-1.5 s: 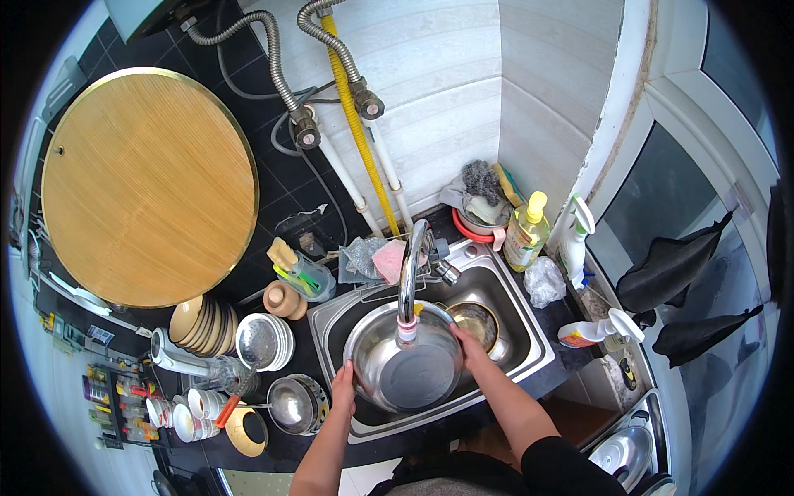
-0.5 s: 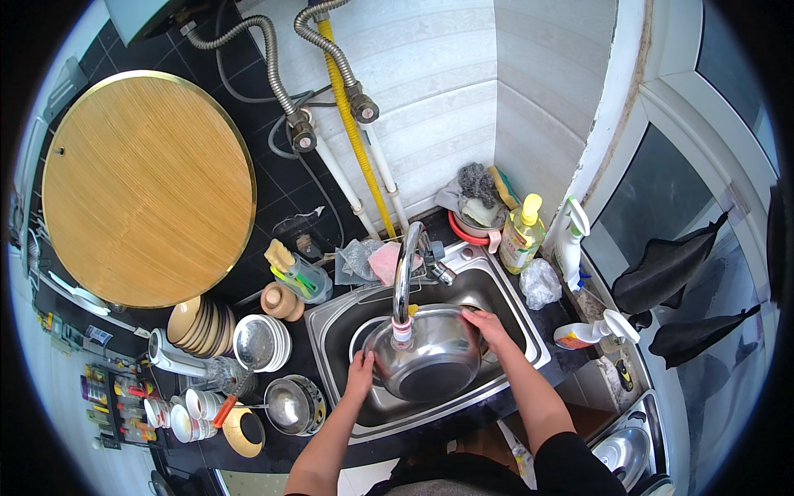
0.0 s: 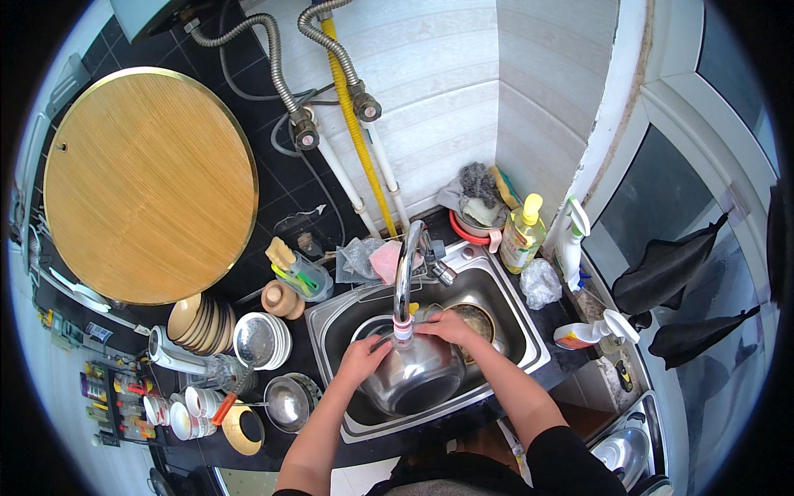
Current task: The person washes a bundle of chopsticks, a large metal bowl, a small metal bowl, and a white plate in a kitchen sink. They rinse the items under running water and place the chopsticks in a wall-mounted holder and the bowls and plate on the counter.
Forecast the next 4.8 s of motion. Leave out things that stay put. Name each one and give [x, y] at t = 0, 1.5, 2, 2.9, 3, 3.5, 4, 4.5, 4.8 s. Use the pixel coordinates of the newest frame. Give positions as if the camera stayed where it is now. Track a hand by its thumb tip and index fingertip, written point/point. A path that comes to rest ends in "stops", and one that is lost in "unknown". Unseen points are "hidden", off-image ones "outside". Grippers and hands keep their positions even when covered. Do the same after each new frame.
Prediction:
large stainless steel bowl: [413, 368] [419, 359] [413, 367] [397, 360] [402, 366] [407, 366] [393, 373] [403, 365] [401, 356]
left hand: [388, 345]/[381, 347] [360, 352]/[371, 357] [364, 354]/[364, 364] [349, 348]/[353, 362] [373, 361]/[367, 373] [399, 413]/[383, 392] [334, 369]/[325, 363] [352, 385]/[341, 371] [354, 380]/[343, 368]
right hand: [418, 330]/[424, 331] [456, 313]/[453, 316] [421, 326]/[424, 327] [448, 338]/[426, 355] [454, 335]/[431, 353] [459, 364]/[454, 353] [448, 365]/[443, 353] [452, 357]/[452, 343] [446, 340]/[446, 330]

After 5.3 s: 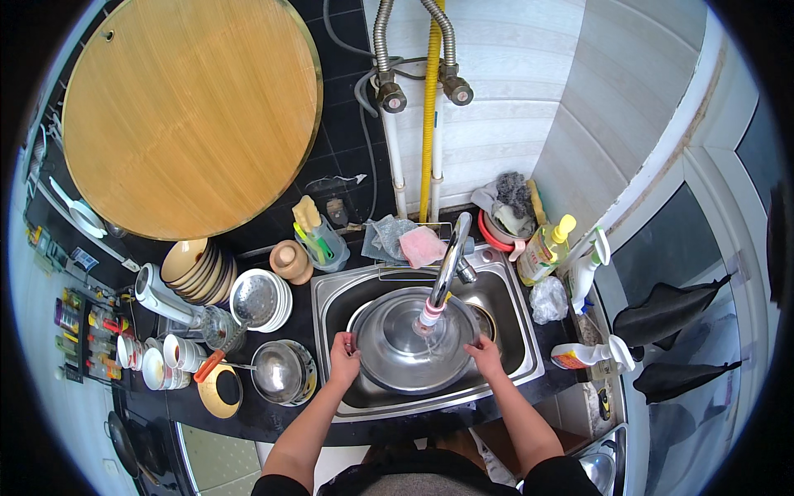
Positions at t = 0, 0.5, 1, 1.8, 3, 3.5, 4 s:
large stainless steel bowl: [414, 341] [396, 336] [395, 331] [430, 348] [415, 366] [448, 363] [416, 343]
left hand: [359, 352]/[354, 341] [342, 349]/[340, 341] [344, 347]/[338, 340] [393, 343]/[389, 333] [372, 345]/[371, 337] [396, 338]/[395, 332] [371, 317]/[362, 303]
right hand: [465, 347]/[467, 342] [445, 340]/[450, 334] [450, 328]/[453, 321] [466, 346]/[473, 336] [483, 344]/[483, 347] [515, 347]/[506, 347] [473, 349]/[471, 345]

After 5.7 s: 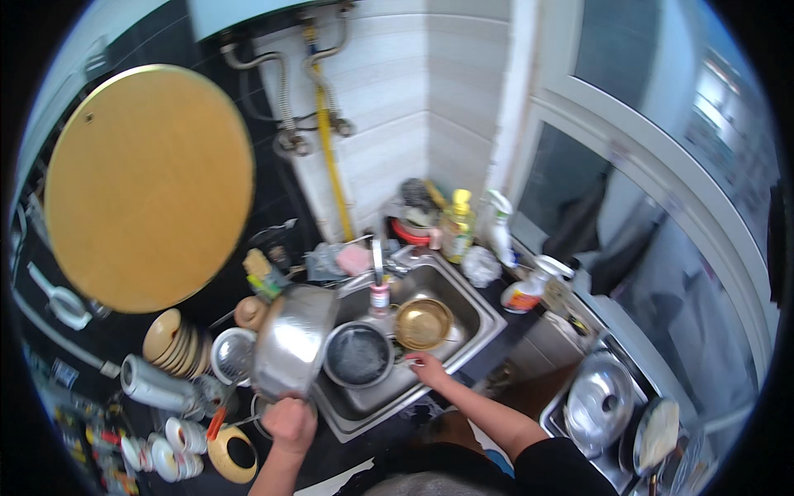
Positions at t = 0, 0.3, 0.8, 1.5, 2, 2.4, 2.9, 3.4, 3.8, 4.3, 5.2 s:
large stainless steel bowl: [294, 341] [292, 326] [495, 320] [634, 386] [634, 380] [640, 378] [650, 369] stops
small gold bowl with two handles: [423, 324] [423, 324] [423, 324] [423, 324] [423, 324] [423, 324] [423, 324] [422, 329] [424, 330] [423, 335] [392, 350]
left hand: [297, 400]/[300, 410] [254, 398]/[254, 399] [459, 374]/[455, 368] [521, 340]/[522, 332] [472, 338]/[473, 331] [420, 374]/[420, 367] [372, 388]/[363, 387] [378, 395]/[373, 396] [383, 392]/[379, 391] [400, 368]/[398, 370] [398, 362]/[389, 358]
right hand: [409, 367]/[406, 358] [428, 376]/[424, 365] [538, 370]/[531, 363] [643, 431]/[638, 432] [654, 411]/[637, 423] [661, 395]/[670, 396] [488, 343]/[487, 329] [446, 332]/[451, 318] [448, 329]/[457, 328] [450, 331]/[455, 333] [418, 343]/[423, 349]

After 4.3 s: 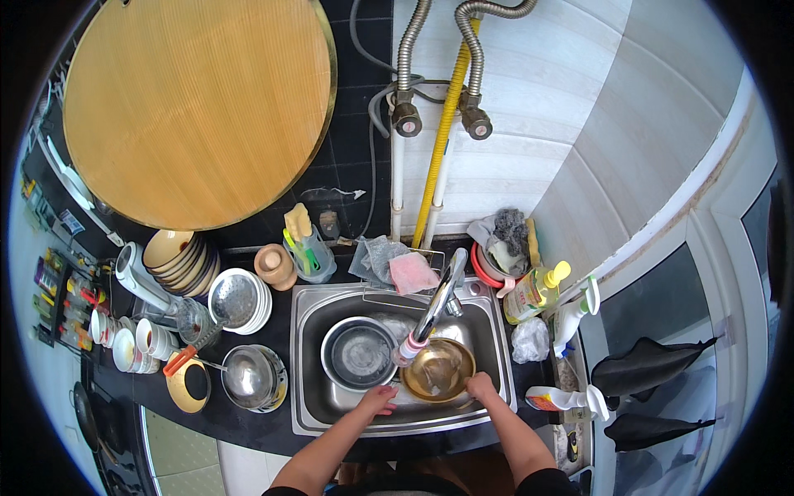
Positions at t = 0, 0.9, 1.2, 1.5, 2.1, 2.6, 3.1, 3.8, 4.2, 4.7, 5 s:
small gold bowl with two handles: [437, 370] [398, 374] [408, 365] [401, 369] [401, 363] [415, 362] [386, 344] [394, 357] [419, 356] [418, 350] [405, 365]
left hand: [395, 393]/[392, 390] [396, 395]/[390, 385] [392, 366]/[390, 366] [387, 362]/[393, 360] [383, 359]/[390, 355] [395, 345]/[398, 339] [349, 342]/[356, 340] [401, 371]/[391, 352] [417, 360]/[407, 337] [436, 363]/[434, 341] [395, 334]/[396, 327]
right hand: [463, 381]/[467, 385] [427, 379]/[428, 387] [441, 338]/[432, 356] [405, 357]/[430, 335] [429, 334]/[439, 330] [439, 366]/[431, 369] [428, 356]/[423, 354] [429, 361]/[419, 364] [452, 366]/[440, 365] [449, 361]/[438, 365] [447, 364]/[438, 371]

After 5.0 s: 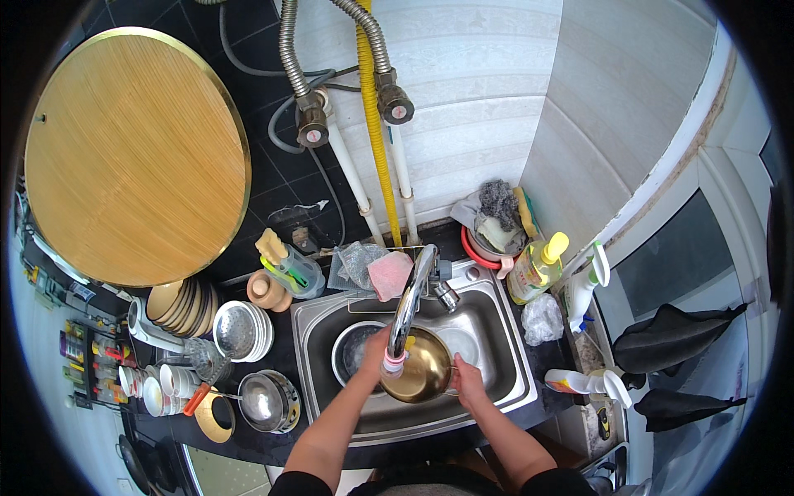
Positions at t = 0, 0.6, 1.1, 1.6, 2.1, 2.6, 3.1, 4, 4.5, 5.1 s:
small gold bowl with two handles: [414, 365] [416, 362] [412, 359] [403, 369] [399, 371] [381, 382] [381, 384] [417, 344] [433, 358] [412, 371]
left hand: [397, 336]/[399, 328] [395, 366]/[392, 362] [385, 370]/[386, 369] [374, 372]/[374, 378] [355, 376]/[365, 379] [347, 386]/[357, 383] [345, 385]/[355, 382] [373, 349]/[382, 351] [392, 369]/[399, 364] [380, 379]/[374, 373]
right hand: [458, 358]/[450, 367] [435, 333]/[442, 325] [405, 352]/[409, 330] [398, 354]/[406, 329] [436, 344]/[435, 346] [415, 364]/[406, 361] [415, 368]/[407, 364] [452, 352]/[448, 346] [466, 377]/[461, 367] [420, 378]/[413, 367]

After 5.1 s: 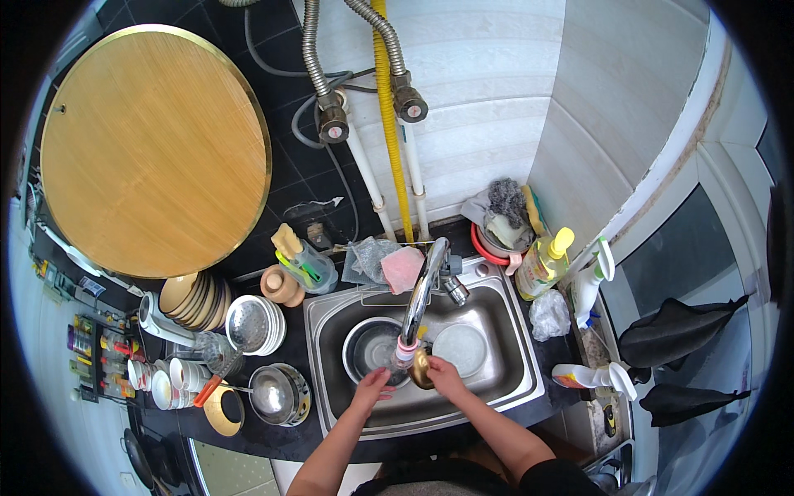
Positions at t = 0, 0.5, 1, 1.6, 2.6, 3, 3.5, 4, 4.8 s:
small gold bowl with two handles: [421, 366] [404, 357] [405, 354] [430, 365] [336, 392] [254, 425] [193, 449] [190, 443] [179, 425]
left hand: [389, 373]/[383, 369] [386, 382]/[372, 364] [387, 377]/[385, 368] [400, 374]/[404, 375] [318, 400]/[303, 382] [242, 447]/[233, 430] [203, 472]/[196, 468] [203, 461]/[202, 461] [185, 435]/[187, 440]
right hand: [428, 373]/[421, 362] [437, 380]/[433, 359] [451, 347]/[448, 335] [478, 349]/[474, 349] [405, 374]/[402, 368] [306, 402]/[301, 394] [228, 420]/[228, 416] [223, 421]/[219, 417] [214, 414]/[211, 410]

